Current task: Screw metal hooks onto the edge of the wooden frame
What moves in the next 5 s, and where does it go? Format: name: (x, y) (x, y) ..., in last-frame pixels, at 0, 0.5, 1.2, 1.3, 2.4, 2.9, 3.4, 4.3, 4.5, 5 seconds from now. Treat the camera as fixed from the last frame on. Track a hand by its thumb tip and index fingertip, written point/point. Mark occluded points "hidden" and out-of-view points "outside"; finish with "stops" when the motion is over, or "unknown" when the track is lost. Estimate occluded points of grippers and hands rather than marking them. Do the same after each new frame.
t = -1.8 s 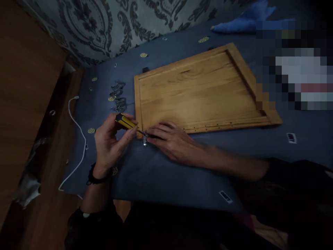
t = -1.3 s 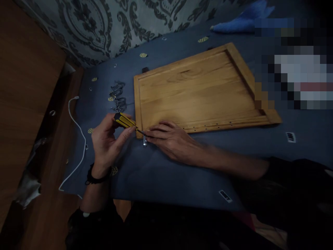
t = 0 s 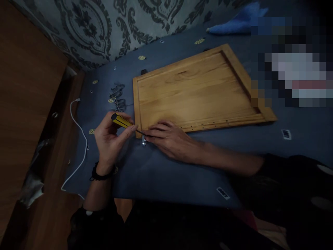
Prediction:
left hand: (139, 125)/(130, 117) (134, 125)/(124, 116) (135, 127)/(127, 116) (135, 127)/(128, 116) (135, 124)/(124, 118) (134, 124)/(128, 115) (132, 124)/(123, 114) (136, 125)/(124, 118) (135, 124)/(124, 117) (136, 125)/(126, 116)

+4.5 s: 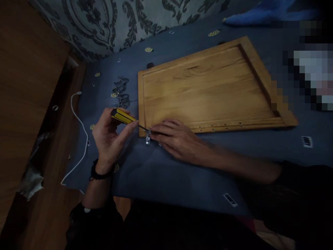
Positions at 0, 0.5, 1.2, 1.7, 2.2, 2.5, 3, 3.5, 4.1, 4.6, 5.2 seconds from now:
left hand: (140, 122)/(128, 114) (141, 123)/(131, 113) (142, 123)/(134, 109) (142, 124)/(138, 108) (143, 126)/(140, 109) (142, 126)/(139, 109) (136, 123)/(129, 109) (135, 123)/(129, 110) (136, 126)/(133, 110) (139, 126)/(138, 116) (140, 127)/(139, 111)

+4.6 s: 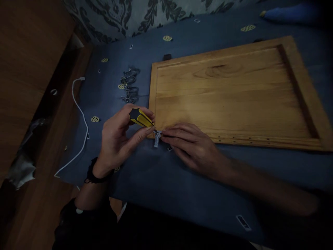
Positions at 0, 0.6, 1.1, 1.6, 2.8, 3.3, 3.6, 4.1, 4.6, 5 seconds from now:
yellow and black screwdriver: (143, 119) (147, 118) (145, 118) (134, 116) (141, 122) (144, 125) (145, 127) (146, 122) (145, 119) (143, 119)
left hand: (154, 128)/(156, 116) (154, 130)/(157, 111) (152, 127)/(155, 109) (146, 124)/(145, 105) (150, 131)/(152, 112) (152, 133)/(156, 117) (155, 132)/(160, 122) (158, 131)/(159, 110) (156, 129)/(150, 97) (158, 128)/(152, 111)

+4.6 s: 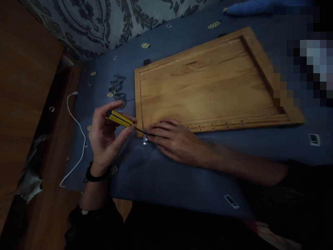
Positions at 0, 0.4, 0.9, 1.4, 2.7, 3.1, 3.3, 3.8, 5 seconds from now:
left hand: (136, 128)/(121, 102) (136, 126)/(128, 113) (139, 128)/(126, 110) (131, 126)/(124, 117) (134, 132)/(127, 115) (133, 130)/(129, 121) (140, 131)/(133, 123) (136, 130)/(131, 119) (134, 130)/(125, 118)

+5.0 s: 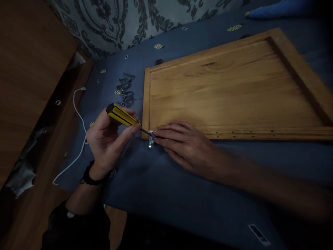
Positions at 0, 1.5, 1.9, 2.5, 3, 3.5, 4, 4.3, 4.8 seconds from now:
left hand: (140, 127)/(132, 112) (147, 86)/(144, 115) (137, 96)/(140, 120) (137, 99)/(142, 119) (137, 98)/(143, 120) (142, 102)/(145, 122) (142, 105)/(144, 125) (143, 106)/(142, 126) (140, 103)/(142, 125)

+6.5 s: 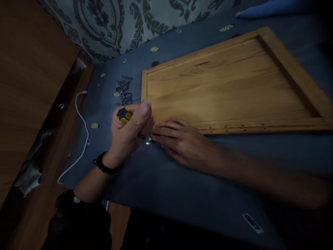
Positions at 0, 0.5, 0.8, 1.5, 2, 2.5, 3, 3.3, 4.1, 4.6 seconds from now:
yellow and black screwdriver: (130, 121) (130, 120) (128, 122) (114, 116) (115, 115) (111, 114) (114, 115) (117, 115) (124, 115) (129, 110)
left hand: (151, 93)/(134, 130) (151, 107)/(126, 130) (150, 110)/(125, 132) (120, 85)/(115, 124) (121, 87)/(119, 124) (100, 80)/(115, 120) (114, 83)/(119, 121) (126, 94)/(123, 122) (133, 89)/(130, 124) (142, 92)/(139, 103)
right hand: (159, 142)/(148, 138) (159, 142)/(148, 139) (159, 142)/(147, 140) (160, 141)/(146, 140) (160, 141)/(147, 139) (164, 135)/(151, 136) (162, 138)/(148, 138) (163, 139)/(149, 139) (161, 141)/(149, 138) (160, 142)/(148, 139)

